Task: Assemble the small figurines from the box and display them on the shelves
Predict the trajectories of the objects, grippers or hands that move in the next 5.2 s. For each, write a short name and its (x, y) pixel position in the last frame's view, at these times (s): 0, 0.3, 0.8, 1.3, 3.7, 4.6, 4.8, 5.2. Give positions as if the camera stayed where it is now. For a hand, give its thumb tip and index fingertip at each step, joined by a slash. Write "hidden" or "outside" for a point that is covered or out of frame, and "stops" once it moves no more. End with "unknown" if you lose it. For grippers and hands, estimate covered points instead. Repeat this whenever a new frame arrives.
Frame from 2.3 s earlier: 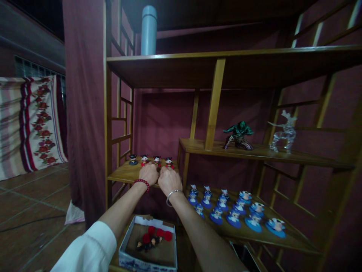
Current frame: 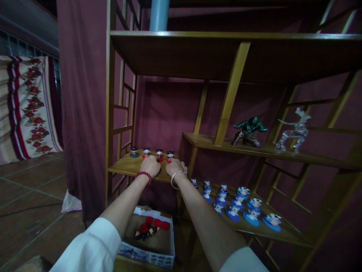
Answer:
left hand: (156, 164)/(160, 162) (155, 164)/(159, 163) (156, 164)/(159, 163) (155, 164)/(160, 162) (168, 163)/(168, 167) (150, 166)/(149, 167) (150, 166)/(148, 166) (148, 169)/(147, 167)
right hand: (170, 166)/(168, 161) (170, 166)/(168, 162) (170, 166)/(168, 163) (170, 168)/(170, 164) (167, 174)/(166, 170) (167, 173)/(166, 173) stops

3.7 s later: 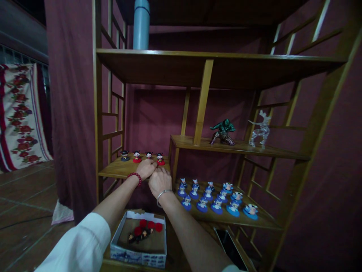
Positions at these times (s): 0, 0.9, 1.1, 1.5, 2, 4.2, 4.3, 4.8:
left hand: (156, 164)/(157, 167) (138, 167)/(138, 168) (138, 167)/(138, 167) (136, 170)/(136, 169) (135, 180)/(137, 170) (139, 244)/(137, 251) unknown
right hand: (155, 174)/(154, 170) (154, 173)/(154, 173) (154, 172)/(153, 172) (154, 173)/(154, 173) (153, 178)/(151, 170) (148, 249)/(146, 253) stops

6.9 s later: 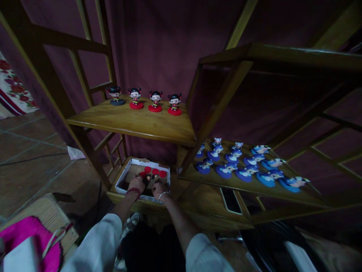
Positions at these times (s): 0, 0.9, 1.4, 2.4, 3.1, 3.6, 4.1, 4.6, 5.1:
small black-haired doll figurine in red: (154, 178) (154, 178) (154, 178) (154, 178) (155, 179) (155, 185) (151, 192) (150, 190) (149, 190)
round red figurine base: (143, 175) (143, 175) (143, 175) hidden hidden hidden (143, 189) stops
left hand: (141, 184)/(143, 180) (149, 183)/(148, 184) (147, 182)/(149, 185) (141, 179)/(146, 173) (144, 179)/(145, 174) (143, 173)/(143, 171) (144, 194)/(144, 185) stops
right hand: (154, 191)/(151, 191) (150, 190)/(148, 182) (149, 189)/(149, 186) (155, 186)/(156, 182) (155, 185)/(155, 181) (157, 184)/(155, 178) (154, 189)/(153, 183) (153, 189)/(152, 182) (151, 188)/(151, 182)

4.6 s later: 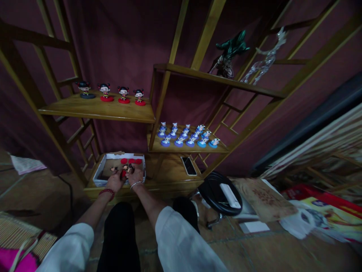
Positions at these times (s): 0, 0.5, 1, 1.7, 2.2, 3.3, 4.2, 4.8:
round red figurine base: (123, 175) (121, 174) (121, 173) (120, 171) (117, 169) (119, 171) (121, 177) (119, 177)
left hand: (124, 177)/(123, 170) (123, 177)/(124, 170) (123, 175)/(122, 170) (122, 173)/(120, 168) (120, 170)/(119, 167) (121, 167)/(122, 167) (121, 167)/(122, 173) (123, 171)/(121, 175)

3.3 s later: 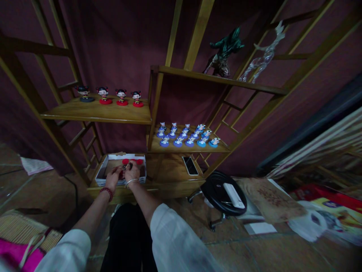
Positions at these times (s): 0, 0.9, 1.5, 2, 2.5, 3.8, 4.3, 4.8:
round red figurine base: (119, 171) (121, 177) (119, 177) (120, 180) (121, 179) (118, 177) stops
left hand: (122, 167)/(122, 168) (120, 167)/(122, 173) (123, 171)/(121, 175) (117, 175)/(120, 175) (119, 175)/(122, 173) (124, 179)/(117, 168) (123, 181)/(117, 169) (120, 182)/(116, 168)
right hand: (129, 165)/(130, 162) (130, 167)/(131, 163) (130, 168)/(131, 164) (130, 168)/(130, 164) (130, 168)/(130, 162) (128, 168)/(128, 163) (124, 171)/(124, 165) (124, 171)/(122, 165)

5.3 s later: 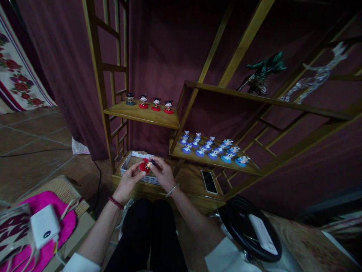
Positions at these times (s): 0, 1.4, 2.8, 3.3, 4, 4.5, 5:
small black-haired doll figurine in red: (150, 163) (150, 168) (147, 167) (146, 166) (137, 153) (130, 134) (124, 112)
round red figurine base: (144, 167) (144, 172) (143, 172) (142, 171) (135, 157) (129, 139) (124, 118)
left hand: (147, 172)/(145, 162) (145, 174)/(146, 167) (145, 176)/(145, 167) (145, 175)/(144, 166) (133, 160)/(135, 152) (126, 141)/(126, 137) (120, 118)/(121, 116)
right hand: (151, 165)/(149, 159) (149, 171)/(146, 166) (145, 171)/(142, 167) (144, 170)/(142, 165) (135, 164)/(135, 149) (127, 145)/(128, 132) (121, 123)/(123, 112)

